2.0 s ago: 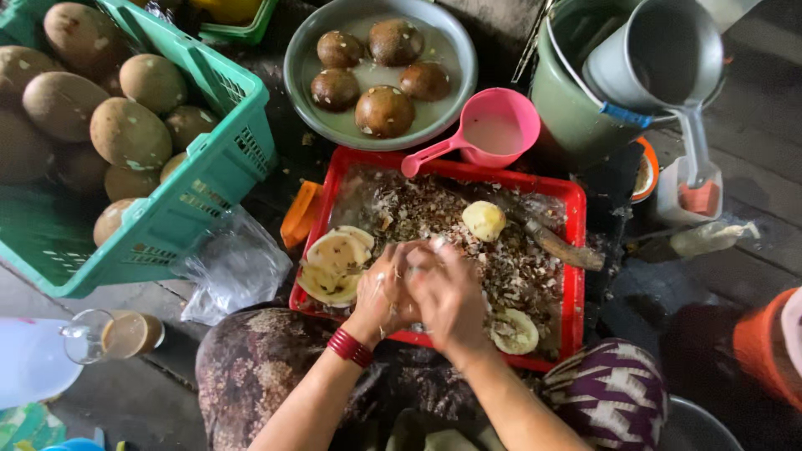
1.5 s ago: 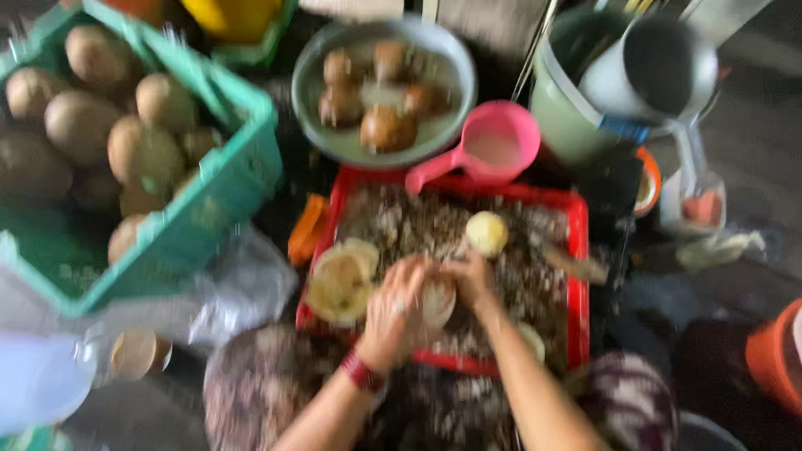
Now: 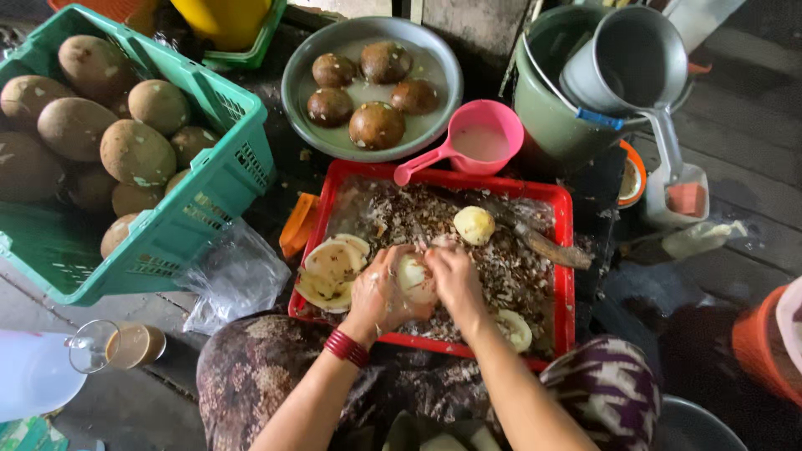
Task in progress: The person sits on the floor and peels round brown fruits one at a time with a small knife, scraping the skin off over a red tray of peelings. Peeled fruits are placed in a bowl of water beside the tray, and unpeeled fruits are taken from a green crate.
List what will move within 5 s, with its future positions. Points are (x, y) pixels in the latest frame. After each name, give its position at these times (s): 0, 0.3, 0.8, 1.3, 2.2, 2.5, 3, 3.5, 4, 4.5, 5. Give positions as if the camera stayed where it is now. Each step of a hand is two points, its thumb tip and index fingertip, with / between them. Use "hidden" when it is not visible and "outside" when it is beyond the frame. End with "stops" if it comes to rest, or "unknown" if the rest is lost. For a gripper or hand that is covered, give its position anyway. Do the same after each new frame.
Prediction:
left hand: (428, 310)/(414, 251) (425, 304)/(419, 249) (430, 306)/(414, 253) (432, 308)/(417, 247) (432, 306)/(416, 252) (421, 307)/(418, 252) (428, 305)/(407, 251) (422, 289)/(408, 247) (426, 305)/(395, 244) (424, 287)/(403, 244) (421, 297)/(402, 252)
right hand: (427, 255)/(421, 257) (428, 253)/(419, 252) (428, 251)/(418, 253) (427, 250)/(422, 249) (433, 257)/(432, 270) (434, 253)/(423, 259) (427, 251)/(409, 254) (423, 259)/(421, 254) (443, 262)/(435, 264) (406, 276)/(406, 257) (419, 256)/(411, 258)

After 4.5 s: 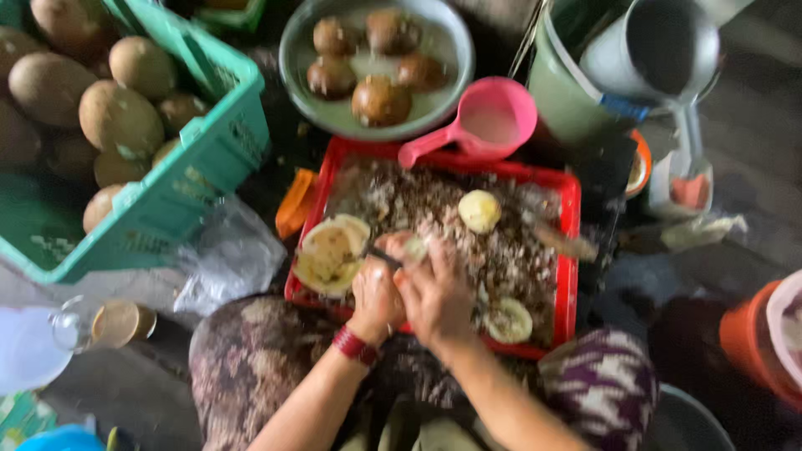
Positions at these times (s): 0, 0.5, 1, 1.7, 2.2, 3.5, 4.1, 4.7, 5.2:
white peeled round fruit: (407, 257) (415, 264) (411, 258) (413, 262) (412, 263) (490, 107) (501, 123) (505, 123) (439, 213)
small dark-handled peeling knife: (387, 258) (391, 251) (394, 244) hidden hidden hidden hidden (470, 274) (470, 274)
left hand: (427, 273)/(408, 228) (424, 282)/(406, 235) (433, 286)/(408, 227) (429, 282)/(415, 228) (417, 299)/(426, 238) (502, 138)/(499, 72) (516, 114)/(516, 104) (486, 95)/(507, 99) (413, 205)/(425, 188)
right hand: (411, 262)/(411, 241) (423, 239)/(413, 241) (415, 253)/(418, 236) (428, 250)/(426, 235) (454, 254)/(444, 229) (536, 174)/(531, 163) (538, 203)/(532, 192) (550, 177)/(554, 151) (468, 207)/(462, 182)

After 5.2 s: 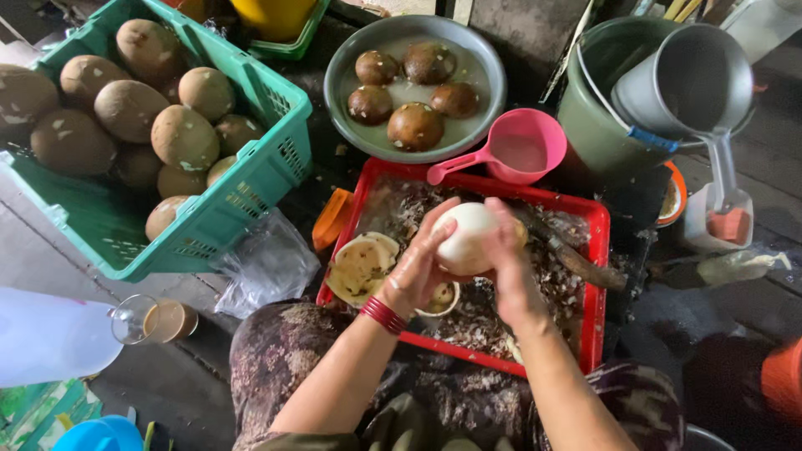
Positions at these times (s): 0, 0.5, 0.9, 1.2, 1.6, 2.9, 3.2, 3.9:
white peeled round fruit: (467, 238) (404, 256) (460, 282) (473, 283) (375, 242) (276, 247) stops
small dark-handled peeling knife: (495, 299) (495, 299) (495, 299) (495, 299) (495, 299) hidden (510, 261) (518, 252)
large round brown fruit: (415, 127) (415, 127) (415, 127) (415, 127) (415, 127) (415, 127) (422, 118) (407, 99)
left hand: (443, 229)/(454, 214) (368, 243)/(413, 231) (459, 298)/(449, 249) (454, 291)/(458, 248) (370, 251)/(348, 211) (416, 160)/(407, 129) (448, 131)/(402, 96) (414, 80)/(384, 68)
right hand: (496, 234)/(490, 209) (489, 293)/(485, 262) (474, 283)/(488, 246) (474, 283)/(487, 241) (493, 278)/(495, 244) (494, 294)/(491, 268) (507, 285)/(505, 276) (510, 269)/(506, 251)

